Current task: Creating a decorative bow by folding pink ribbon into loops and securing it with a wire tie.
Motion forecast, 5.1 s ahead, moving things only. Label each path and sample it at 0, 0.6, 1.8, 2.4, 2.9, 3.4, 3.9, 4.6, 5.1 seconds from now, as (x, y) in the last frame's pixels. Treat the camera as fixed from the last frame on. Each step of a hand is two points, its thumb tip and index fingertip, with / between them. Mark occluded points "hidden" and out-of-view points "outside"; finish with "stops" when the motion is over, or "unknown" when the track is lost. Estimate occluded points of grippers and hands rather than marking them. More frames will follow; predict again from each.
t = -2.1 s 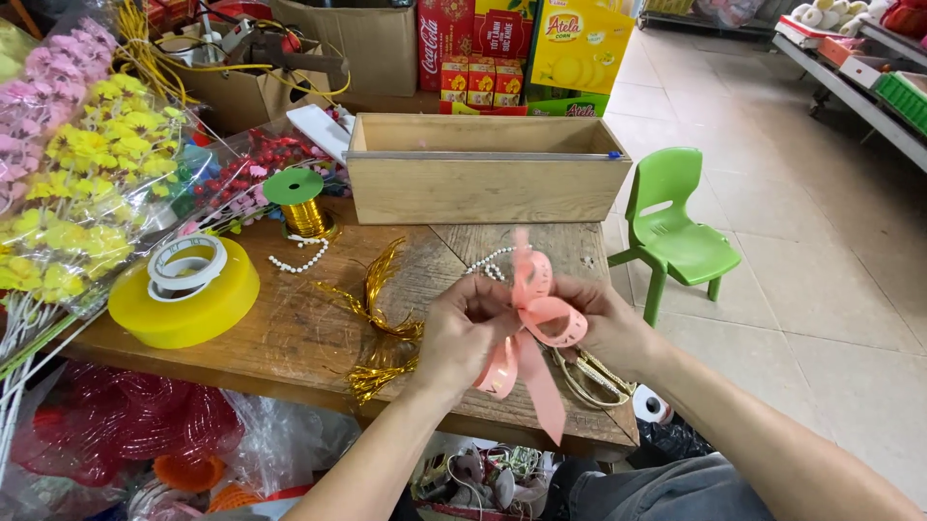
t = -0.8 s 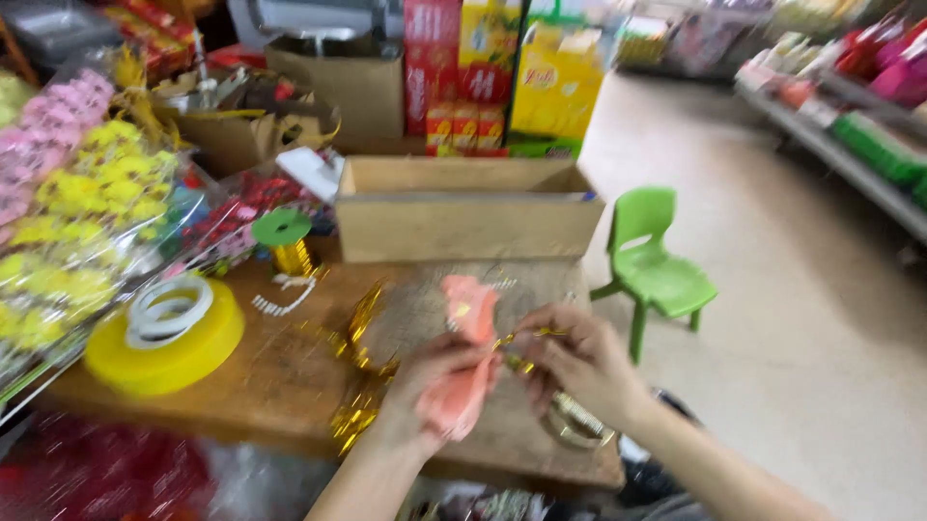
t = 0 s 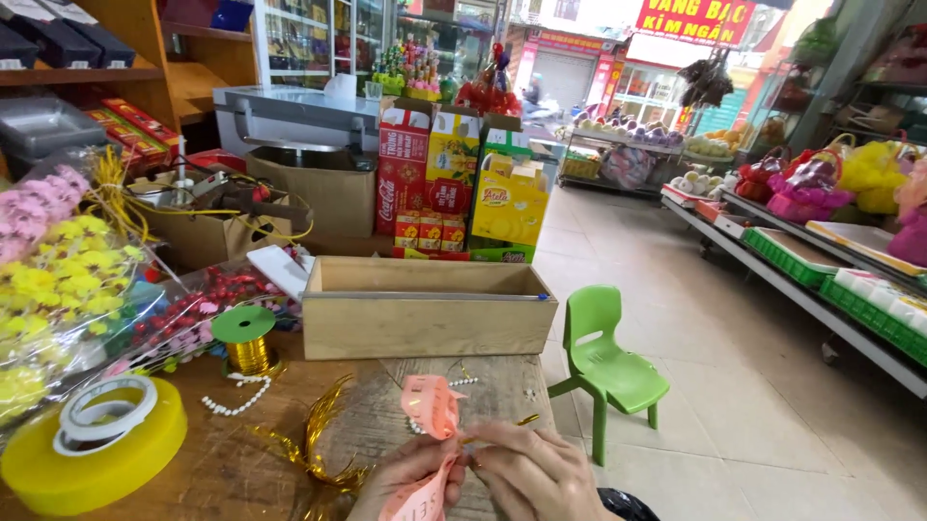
pink ribbon bow: (432, 446) (457, 471) (459, 475) (449, 465) (465, 482) (453, 473) (506, 479) (462, 439) (486, 440)
gold wire tie: (485, 436) (493, 456) (492, 469) (486, 444) (497, 457) (474, 469) (472, 461) (469, 452) (487, 440)
left hand: (452, 442)/(455, 442) (487, 463)/(489, 463) (471, 469)/(467, 458) (452, 458)/(447, 449) (478, 478)/(473, 467) (462, 465)/(459, 452) (482, 472)/(486, 462) (463, 457)/(459, 448) (438, 442)/(432, 427)
right hand: (485, 458)/(483, 459) (495, 455)/(485, 446) (489, 461)/(477, 457) (484, 478)/(481, 457) (493, 465)/(493, 468) (488, 465)/(487, 442) (511, 471)/(494, 473) (489, 458)/(470, 429) (497, 452)/(490, 449)

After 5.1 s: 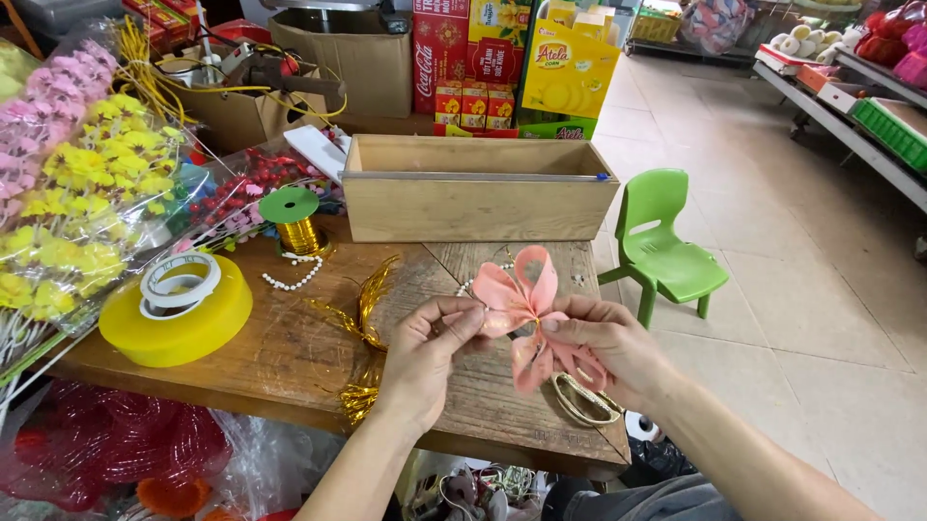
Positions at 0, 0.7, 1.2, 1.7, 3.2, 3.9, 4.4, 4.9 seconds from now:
pink ribbon bow: (533, 318) (511, 338) (495, 335) (506, 366) (495, 350) (474, 324) (495, 291) (485, 303)
gold wire tie: (535, 318) (510, 340) (496, 331) (512, 360) (502, 339) hidden hidden (489, 312)
left hand: (482, 318)/(476, 304) (493, 320)/(503, 320) (499, 337)/(484, 315) (492, 348)/(484, 303) (477, 329)/(470, 324) (456, 304)/(459, 312) (518, 345)/(506, 349) (473, 324)/(468, 316)
right hand: (544, 330)/(537, 327) (528, 340)/(516, 332) (522, 334)/(513, 322) (516, 376)/(507, 356) (527, 324)/(516, 316) (524, 349)/(519, 343) (511, 340)/(508, 335) (498, 337)/(503, 332)

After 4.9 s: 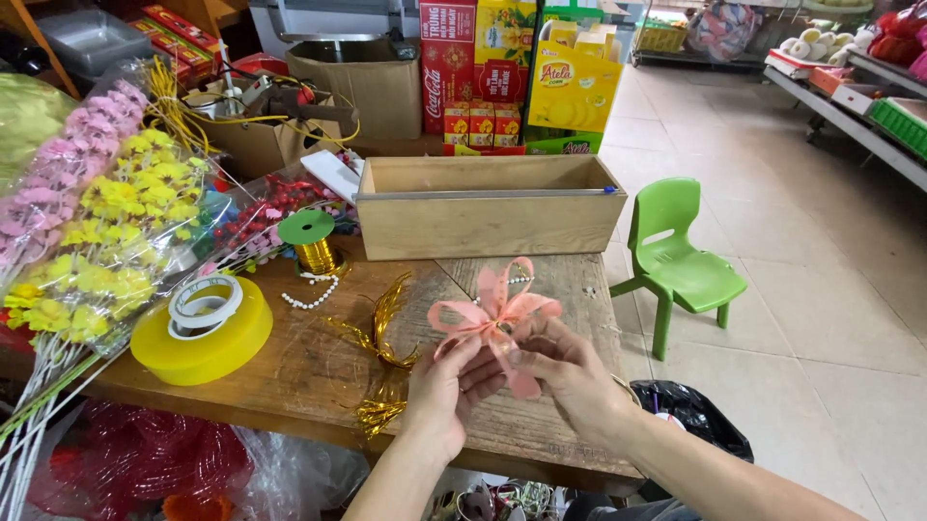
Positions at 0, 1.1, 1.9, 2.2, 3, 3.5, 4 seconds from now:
pink ribbon bow: (495, 318) (598, 297) (466, 294) (444, 290) (414, 232) stops
gold-handled scissors: (623, 389) (623, 389) (578, 391) (569, 387) (531, 359) (511, 349) (510, 345)
left hand: (484, 339)/(480, 331) (561, 303)/(557, 297) (490, 310)/(478, 289) (465, 312)/(458, 290) (463, 250)/(443, 226) (469, 246)/(452, 225) (465, 241)/(450, 225)
right hand: (509, 352)/(514, 347) (586, 337)/(570, 303) (609, 412)/(608, 388) (600, 429)/(604, 401) (539, 395)/(522, 369) (512, 374)/(498, 377) (514, 370)/(497, 367)

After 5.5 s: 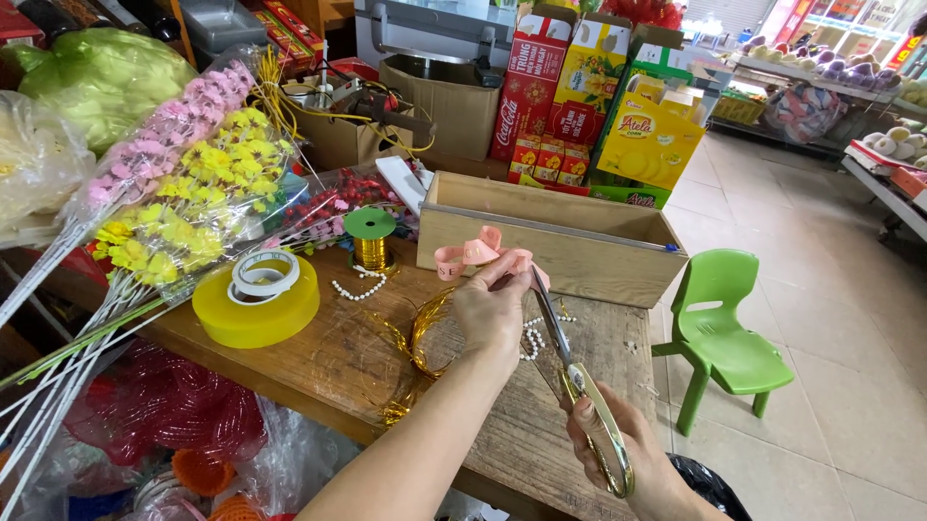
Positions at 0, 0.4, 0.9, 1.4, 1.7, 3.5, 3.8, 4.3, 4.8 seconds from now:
pink ribbon bow: (488, 258) (490, 254) (505, 254) (510, 255) (521, 254) (536, 259) stops
gold-handled scissors: (575, 376) (577, 381) (608, 397) (609, 402) (607, 401) hidden (621, 406) stops
left hand: (531, 272)/(519, 253) (525, 270)/(514, 248) (532, 301)/(531, 274) (532, 316)/(537, 269) (545, 319)/(547, 274) (551, 325)/(565, 264) (548, 335)/(566, 273) (560, 335)/(565, 277) (552, 331)/(562, 275)
right hand: (577, 395)/(568, 414) (585, 401)/(575, 416) (639, 403)/(593, 398) (669, 417)/(621, 394) (662, 417)/(623, 393) unknown

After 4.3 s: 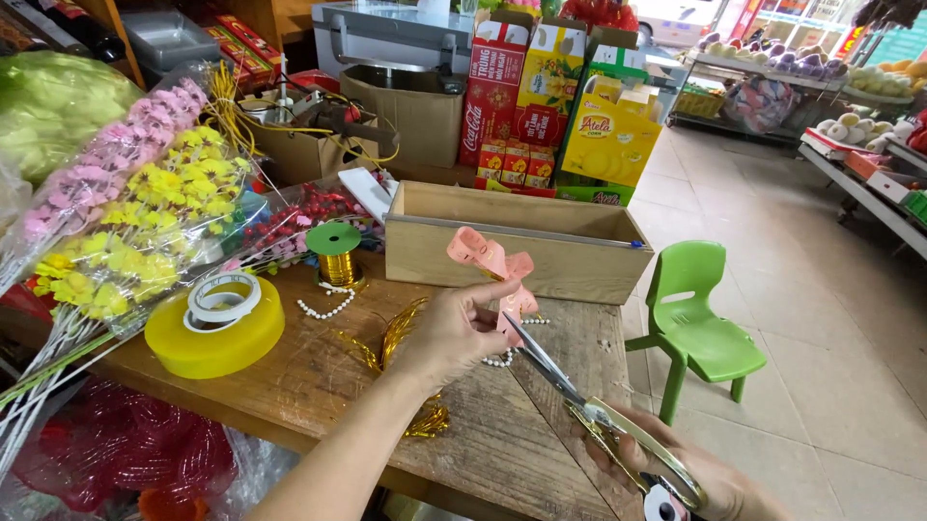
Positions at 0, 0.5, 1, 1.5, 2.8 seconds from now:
gold wire tie: (494, 276) (492, 272) (496, 271) (522, 295) (525, 297)
right hand: (615, 411)/(575, 416) (621, 448)/(604, 405) (621, 446)/(600, 396) (619, 448)/(604, 403) (644, 444)/(610, 411)

